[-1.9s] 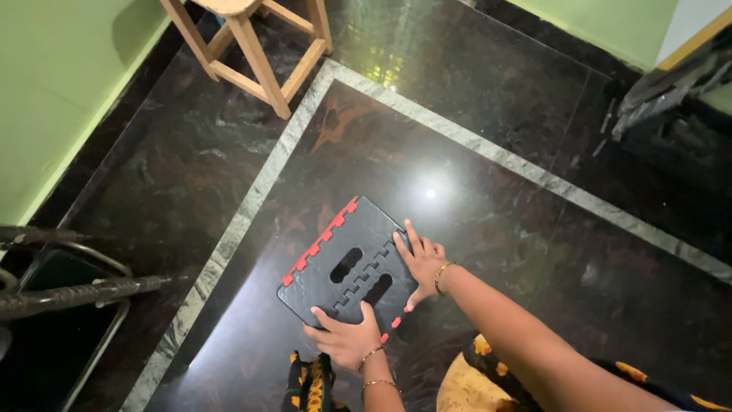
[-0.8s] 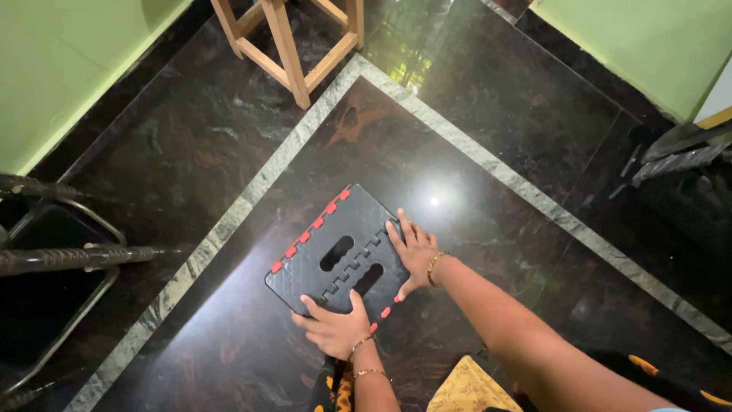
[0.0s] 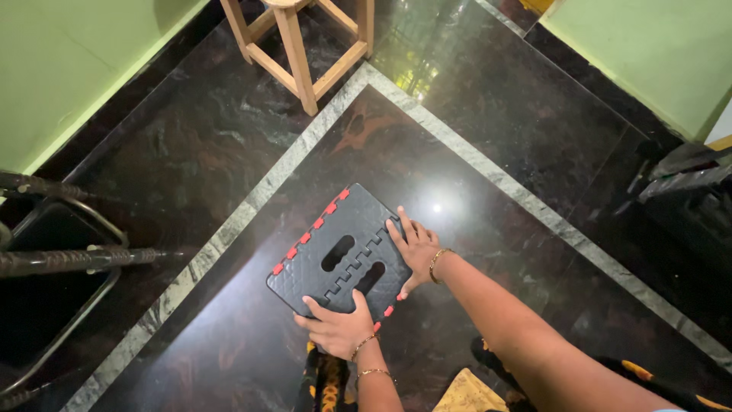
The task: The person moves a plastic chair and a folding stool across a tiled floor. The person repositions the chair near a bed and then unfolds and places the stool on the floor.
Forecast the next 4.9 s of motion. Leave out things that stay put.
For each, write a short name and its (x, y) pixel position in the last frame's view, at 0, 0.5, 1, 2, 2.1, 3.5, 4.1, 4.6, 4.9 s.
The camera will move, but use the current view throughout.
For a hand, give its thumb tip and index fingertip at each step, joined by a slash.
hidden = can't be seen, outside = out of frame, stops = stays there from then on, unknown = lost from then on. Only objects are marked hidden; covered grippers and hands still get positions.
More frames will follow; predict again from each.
black and red folding step stool: (341, 261) (340, 253) (336, 247) (333, 241) (331, 241) (278, 239) (269, 232) (266, 223) (259, 222)
left hand: (356, 293)/(303, 298) (355, 285)/(303, 292) (352, 277)/(301, 285) (349, 276)/(299, 277) (346, 276)/(296, 277) (274, 269)/(225, 249) (295, 284)/(246, 289) (316, 280)/(248, 282) (294, 278)/(230, 268)
right hand: (406, 300)/(389, 222) (405, 291)/(386, 213) (404, 282)/(382, 205) (398, 281)/(382, 203) (397, 281)/(381, 204) (329, 296)/(332, 221) (349, 246)/(306, 196) (349, 229)/(298, 184) (339, 221)/(294, 175)

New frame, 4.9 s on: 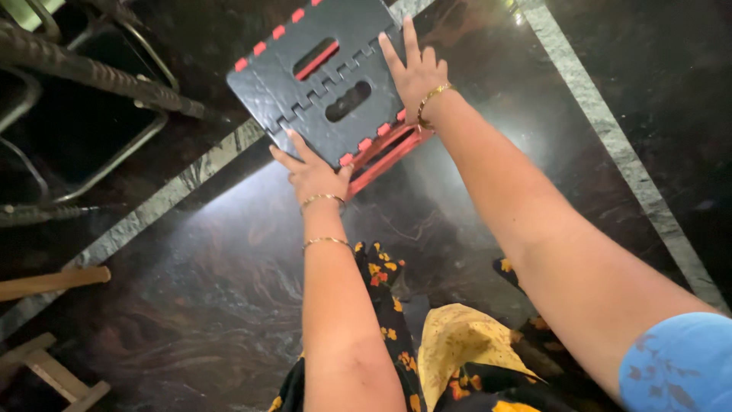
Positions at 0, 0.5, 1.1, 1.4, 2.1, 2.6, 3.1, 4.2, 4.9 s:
black and red folding step stool: (327, 85) (313, 76) (308, 63) (306, 56) (296, 19) outside outside outside outside
left hand: (352, 164)/(284, 130) (332, 159)/(267, 113) (317, 148)/(259, 97) (314, 142)/(256, 91) (317, 120)/(252, 71) (322, 91)/(251, 56) (320, 74)/(250, 44) (333, 16)/(257, 3) (334, 10)/(255, 2)
right hand: (419, 113)/(384, 34) (399, 114)/(374, 25) (395, 103)/(369, 12) (394, 94)/(365, 4) (388, 62)/outside (386, 56)/outside (382, 37)/outside outside outside

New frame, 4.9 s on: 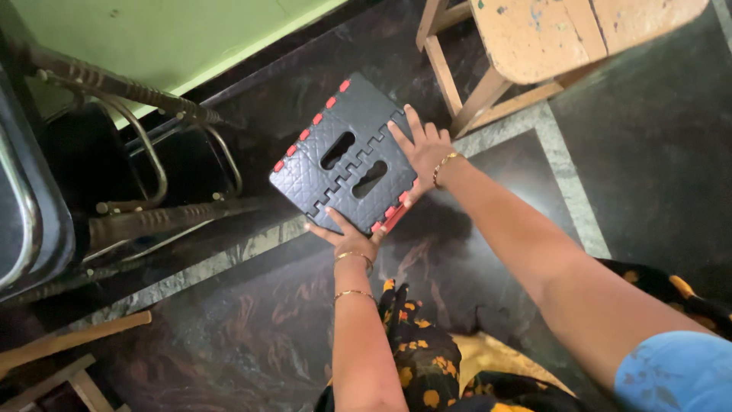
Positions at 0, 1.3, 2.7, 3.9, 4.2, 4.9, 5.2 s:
black and red folding step stool: (350, 160) (455, 229) (569, 209) (568, 213) (573, 213) (580, 211) (575, 216)
wooden stool with chipped paint: (555, 46) (555, 46) (555, 46) outside outside outside outside
left hand: (386, 232)/(324, 209) (431, 321)/(426, 258) (535, 236)/(550, 233) (500, 70)/(496, 39) (502, 76)/(494, 58) (498, 79)/(487, 70) (504, 81)/(482, 64)
right hand: (412, 207)/(392, 121) (486, 318)/(541, 256) (528, 268)/(575, 202) (537, 260)/(581, 190) (539, 259)/(582, 188) (548, 253)/(589, 183) (550, 250)/(591, 181)

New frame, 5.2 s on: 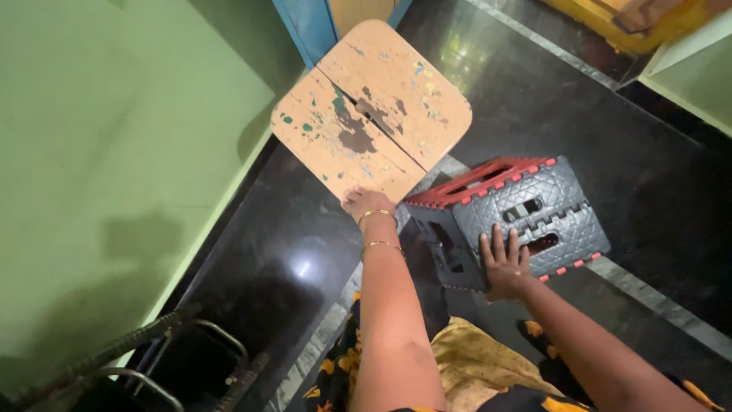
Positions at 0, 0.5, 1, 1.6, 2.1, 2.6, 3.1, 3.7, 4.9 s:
wooden stool with chipped paint: (371, 117) (368, 107) (367, 108) (364, 114) (355, 118) (322, 181) (337, 223) (323, 291) (311, 298)
left hand: (385, 199)/(364, 193) (398, 197)/(351, 186) (399, 191)/(353, 182) (399, 193)/(352, 185) (389, 206)/(343, 198) (316, 207)/(263, 200) (336, 202)/(303, 142) (296, 304)/(241, 295) (331, 355)/(315, 356)
right hand: (490, 303)/(485, 235) (415, 143)/(428, 98) (413, 156)/(432, 75) (416, 136)/(445, 72) (408, 140)/(438, 74) (373, 201)/(394, 137) (400, 249)/(407, 188) (355, 281)/(337, 258) (360, 294)/(356, 276)

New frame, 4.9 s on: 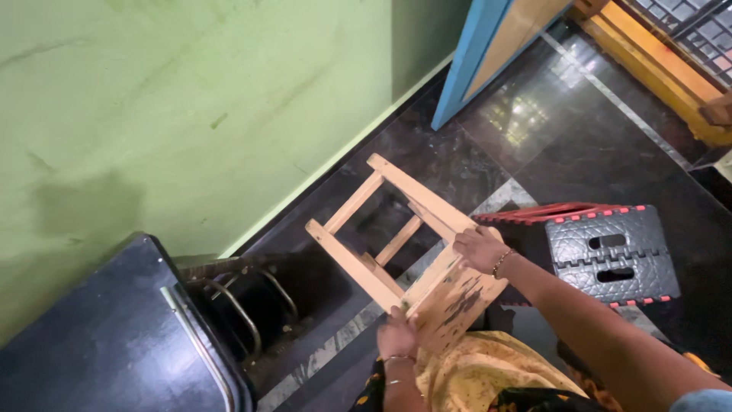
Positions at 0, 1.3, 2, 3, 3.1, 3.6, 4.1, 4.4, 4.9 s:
black and red folding step stool: (583, 254) (583, 254) (583, 254) (583, 254) (583, 254) (583, 254) (583, 254) (566, 257) (561, 260)
wooden stool with chipped paint: (417, 261) (363, 262) (327, 259) (325, 252) (324, 251) (315, 247) stops
left hand: (416, 316)/(399, 314) (318, 296)/(298, 292) (336, 313)/(277, 303) (333, 307)/(283, 286) (335, 307)/(296, 283) (409, 288)/(370, 257) (487, 292)/(450, 253) (523, 297)/(492, 250) (580, 300)/(586, 251)
right hand: (461, 269)/(460, 254) (392, 254)/(406, 202) (356, 254)/(364, 206) (355, 249)/(356, 205) (366, 251)/(363, 212) (449, 286)/(442, 263) (544, 284)/(544, 256) (573, 298)/(584, 262) (603, 312)/(608, 275)

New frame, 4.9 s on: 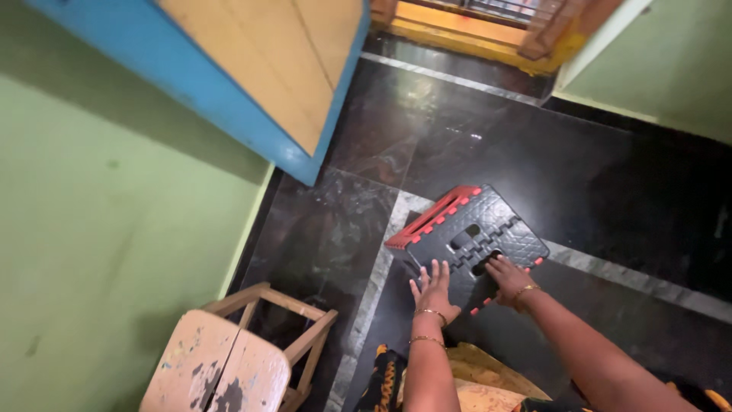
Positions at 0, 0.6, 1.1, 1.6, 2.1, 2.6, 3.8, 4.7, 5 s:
black and red folding step stool: (471, 246) (469, 248) (437, 245) (374, 258) (337, 258) (301, 246) (260, 230) (266, 239) (266, 239)
left hand: (457, 311)/(443, 261) (475, 311)/(461, 267) (432, 298)/(419, 265) (377, 313)/(351, 279) (339, 304)/(309, 278) (319, 289)/(282, 271) (289, 268)/(248, 255) (321, 332)/(273, 318) (341, 357)/(292, 344)
right hand: (496, 300)/(485, 262) (478, 302)/(474, 276) (438, 297)/(435, 270) (426, 303)/(408, 267) (387, 299)/(373, 260) (351, 270)/(335, 234) (313, 238)/(294, 210) (387, 328)/(367, 298) (369, 351)/(347, 321)

